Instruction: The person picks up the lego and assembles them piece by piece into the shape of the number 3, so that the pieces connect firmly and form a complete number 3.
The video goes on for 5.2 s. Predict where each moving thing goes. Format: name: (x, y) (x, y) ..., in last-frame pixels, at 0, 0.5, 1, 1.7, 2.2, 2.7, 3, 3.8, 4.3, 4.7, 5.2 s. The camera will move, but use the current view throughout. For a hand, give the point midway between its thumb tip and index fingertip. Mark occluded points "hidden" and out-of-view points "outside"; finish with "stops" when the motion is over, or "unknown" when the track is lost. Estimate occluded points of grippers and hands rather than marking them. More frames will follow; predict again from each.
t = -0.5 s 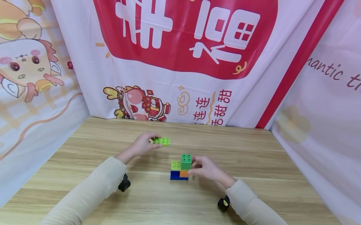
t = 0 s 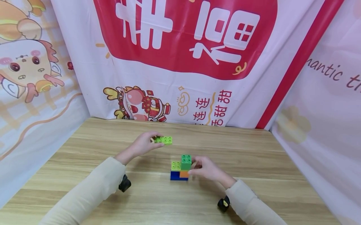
lime green 2x4 lego plate: (164, 140) (168, 141) (173, 144) (180, 153) (182, 156) stops
left hand: (162, 140) (166, 141) (171, 144) (180, 154) (182, 157) (183, 158) (183, 157) (183, 158) (183, 157) (179, 153) (172, 157)

